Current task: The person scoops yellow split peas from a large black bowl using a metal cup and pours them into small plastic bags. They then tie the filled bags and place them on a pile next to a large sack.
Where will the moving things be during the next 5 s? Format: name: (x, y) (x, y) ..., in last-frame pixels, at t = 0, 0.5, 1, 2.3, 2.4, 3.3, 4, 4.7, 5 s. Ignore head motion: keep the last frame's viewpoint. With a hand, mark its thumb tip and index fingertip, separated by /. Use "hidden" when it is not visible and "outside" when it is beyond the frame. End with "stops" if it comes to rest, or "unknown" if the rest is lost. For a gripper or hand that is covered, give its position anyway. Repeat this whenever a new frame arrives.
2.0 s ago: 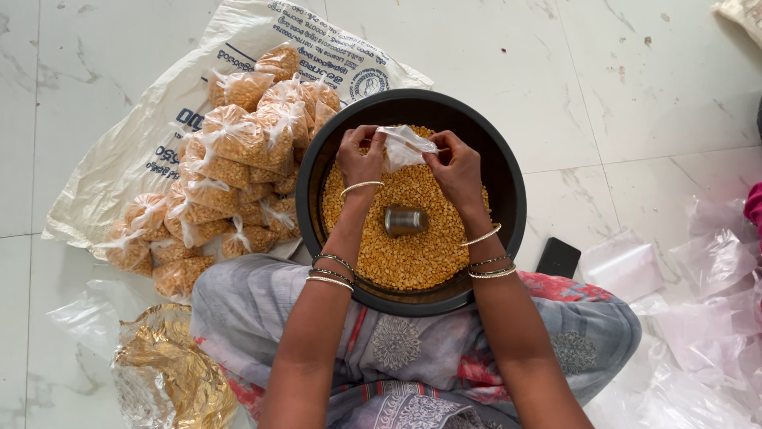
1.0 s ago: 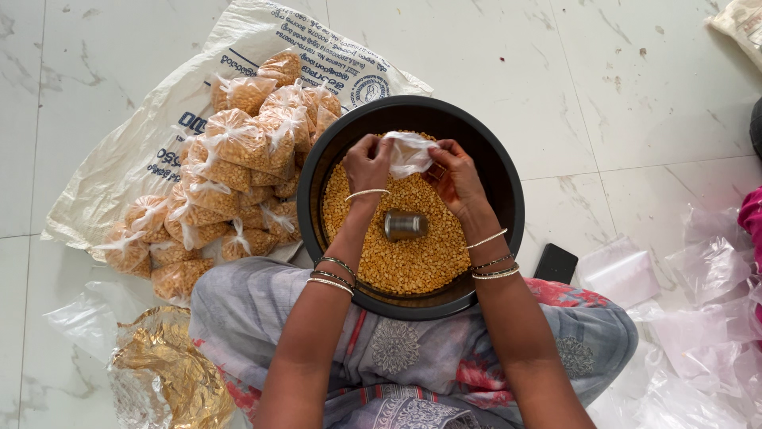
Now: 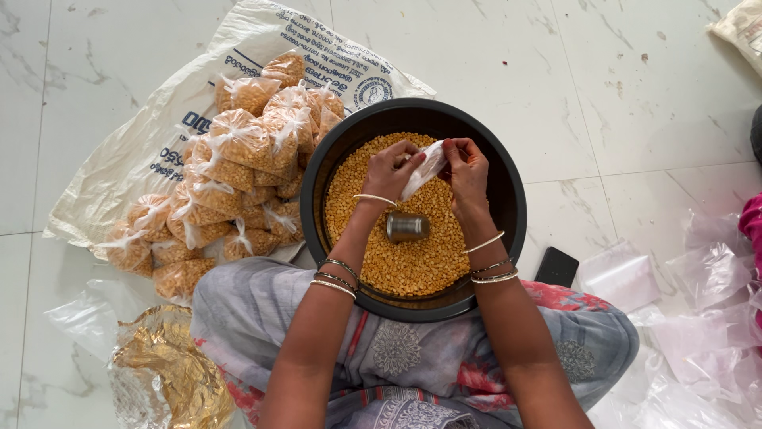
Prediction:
small steel cup: (407, 226) (407, 226) (407, 226) (395, 265) (400, 243) (422, 178) (436, 142) (421, 170) (400, 167)
small clear plastic bag: (424, 167) (411, 160) (410, 184) (393, 154) (393, 156) (390, 160) (402, 176) (395, 175) (391, 183)
left hand: (424, 154)/(421, 155) (394, 131)/(396, 144) (419, 156)/(413, 159) (374, 123)/(376, 132) (373, 123)/(375, 133) (368, 126)/(372, 138) (391, 138)/(393, 149) (386, 138)/(385, 152) (380, 140)/(381, 155)
right hand: (449, 140)/(445, 149) (464, 139)/(461, 138) (405, 204)/(403, 184) (383, 260)/(394, 255) (387, 238)/(400, 234) (411, 182)/(421, 177) (428, 160)/(448, 154) (411, 191)/(415, 151) (411, 176)/(393, 157)

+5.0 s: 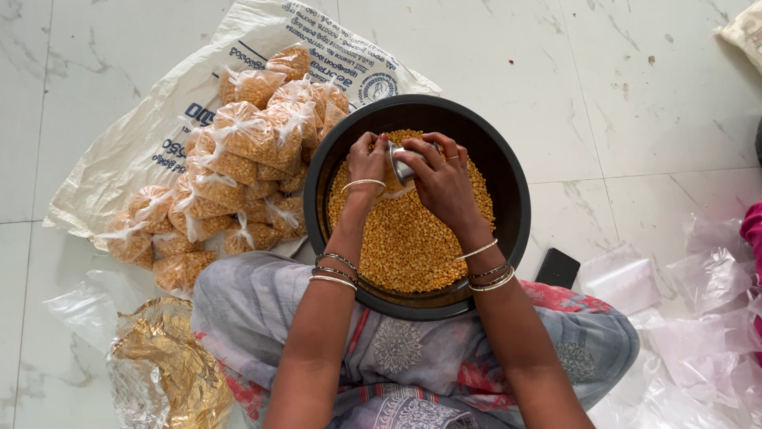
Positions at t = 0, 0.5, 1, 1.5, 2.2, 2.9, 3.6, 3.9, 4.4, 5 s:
small steel cup: (405, 163) (435, 169) (415, 257) (418, 197) (421, 166) (441, 140) (406, 161) (406, 158) (434, 207) (434, 207)
small clear plastic bag: (394, 179) (388, 168) (389, 169) (391, 166) (391, 168) (399, 179) (392, 187) (394, 187) (399, 183) (428, 177)
left hand: (384, 135)/(385, 150) (371, 127)/(375, 142) (371, 126)/(374, 141) (374, 125)/(375, 141) (374, 126)/(376, 140) (399, 136)/(397, 145) (389, 134)/(385, 142) (387, 136)/(383, 147) (406, 150)/(403, 150) (413, 184)/(417, 168)
right hand: (414, 172)/(398, 152) (422, 175)/(437, 151) (394, 249)/(418, 254) (403, 194)/(422, 188) (418, 182)/(425, 177) (431, 157)/(457, 138) (405, 180)/(400, 150) (411, 171)/(402, 151) (429, 169)/(429, 152) (457, 149)/(460, 147)

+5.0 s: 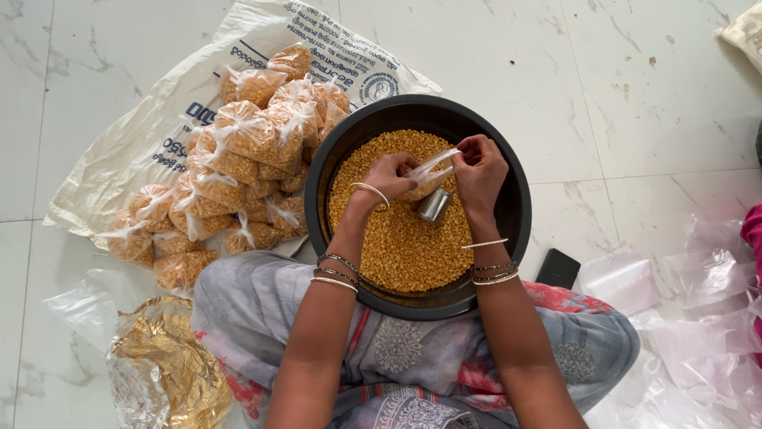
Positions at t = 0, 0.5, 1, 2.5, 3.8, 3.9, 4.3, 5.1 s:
small clear plastic bag: (426, 178) (411, 171) (421, 171) (410, 190) (414, 196) (413, 196) (410, 196) (402, 190)
left hand: (412, 185)/(416, 169) (384, 142)/(389, 134) (420, 173)/(408, 158) (410, 156)/(412, 173) (413, 179)/(409, 178) (415, 178)/(412, 176) (404, 176)/(402, 172) (404, 161)/(398, 164)
right hand: (455, 150)/(458, 148) (446, 158)/(438, 150) (462, 159)/(450, 149) (411, 173)/(414, 167) (418, 174)/(415, 179) (417, 176)/(414, 183) (408, 184)/(409, 166) (405, 178)/(412, 163)

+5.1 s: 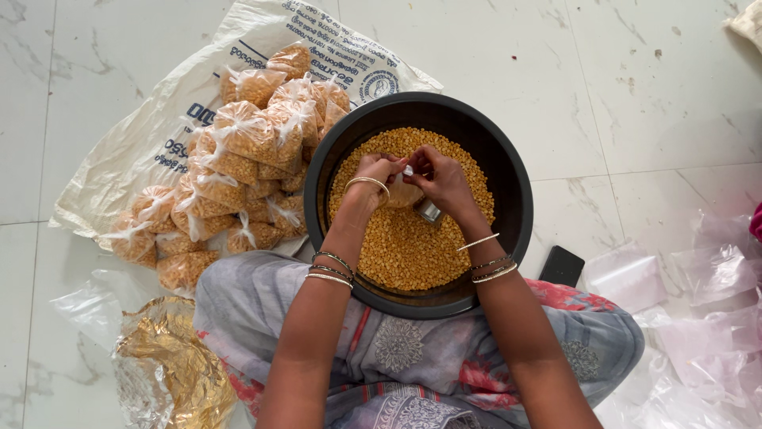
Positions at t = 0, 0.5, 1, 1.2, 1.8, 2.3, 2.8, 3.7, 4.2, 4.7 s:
small clear plastic bag: (404, 191) (403, 190) (401, 191) (400, 192) (397, 203) (408, 196) (417, 179) (265, 60) (262, 86) (252, 90)
left hand: (405, 161)/(400, 164) (403, 159)/(398, 165) (402, 161)/(395, 166) (401, 162)/(393, 164) (392, 172)/(392, 172) (415, 196)/(406, 177) (422, 162)/(414, 155) (287, 69)/(284, 83) (272, 97)/(270, 96) (393, 148)/(392, 145)
right hand: (406, 178)/(413, 164) (409, 171)/(412, 166) (404, 177)/(406, 169) (405, 176)/(406, 167) (415, 210)/(404, 204) (417, 174)/(420, 171) (434, 142)/(448, 135) (417, 165)/(415, 154) (417, 169)/(415, 162) (413, 170)/(410, 164)

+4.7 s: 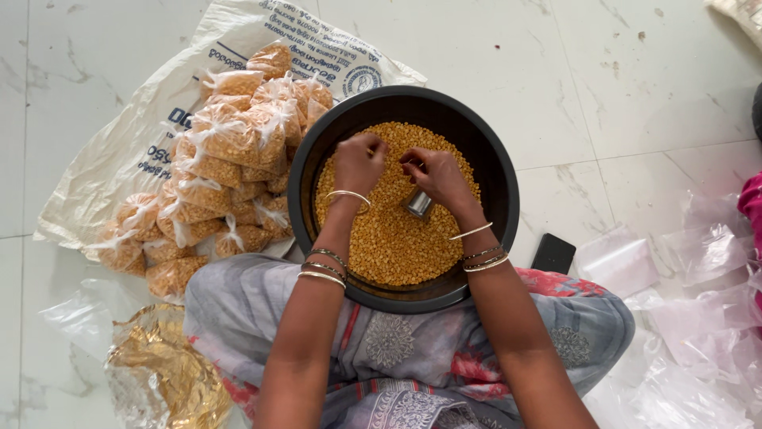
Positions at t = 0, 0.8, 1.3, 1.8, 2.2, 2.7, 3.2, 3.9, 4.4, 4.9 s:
small clear plastic bag: hidden hidden hidden (660, 343) (660, 251) (425, 117) (432, 120) (431, 128) (416, 122) (413, 145)
left hand: (385, 145)/(384, 143) (390, 194)/(391, 191) (395, 209)/(391, 205) (398, 197)/(398, 194) (411, 171)/(407, 173) (412, 145)/(415, 135) (419, 152)/(407, 125) (405, 146)/(398, 148) (391, 135)/(391, 137) (377, 132)/(383, 134)
right hand: (405, 167)/(403, 161) (653, 269)/(658, 269) (604, 355)/(613, 362) (629, 341)/(641, 348) (672, 246)/(682, 239) (410, 167)/(410, 154) (412, 163)/(410, 153) (391, 168)/(407, 153) (408, 147)/(415, 145) (453, 131)/(455, 126)

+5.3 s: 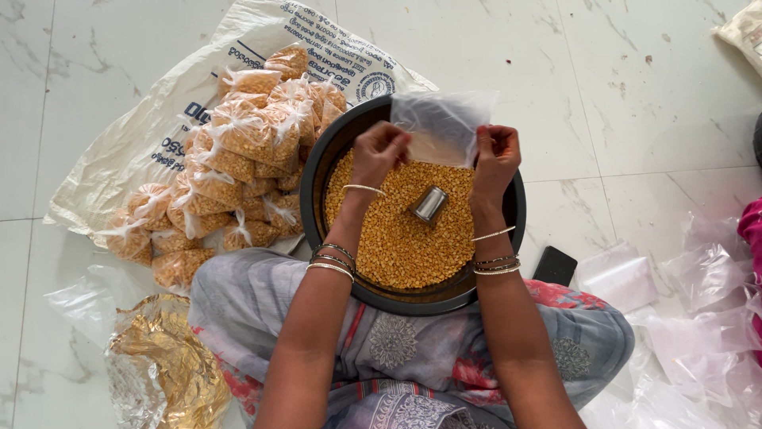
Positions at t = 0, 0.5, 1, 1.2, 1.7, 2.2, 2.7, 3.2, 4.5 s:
small clear plastic bag: (441, 126) (403, 134) (407, 139) (408, 134) (405, 131) (410, 130) (416, 136) (406, 149) (404, 175)
left hand: (409, 137)/(410, 140) (426, 155)/(424, 147) (411, 142)/(409, 136) (412, 149)/(409, 140) (416, 144)/(410, 148) (413, 141)/(407, 143) (412, 142)/(410, 143) (394, 126)/(396, 136) (416, 142)/(420, 146)
right hand: (480, 125)/(484, 131) (432, 146)/(431, 145) (433, 150)/(442, 141) (436, 148)/(441, 143) (434, 145)/(437, 146) (449, 139)/(446, 139) (451, 138)/(447, 140) (431, 146)/(422, 148) (403, 191)/(403, 161)

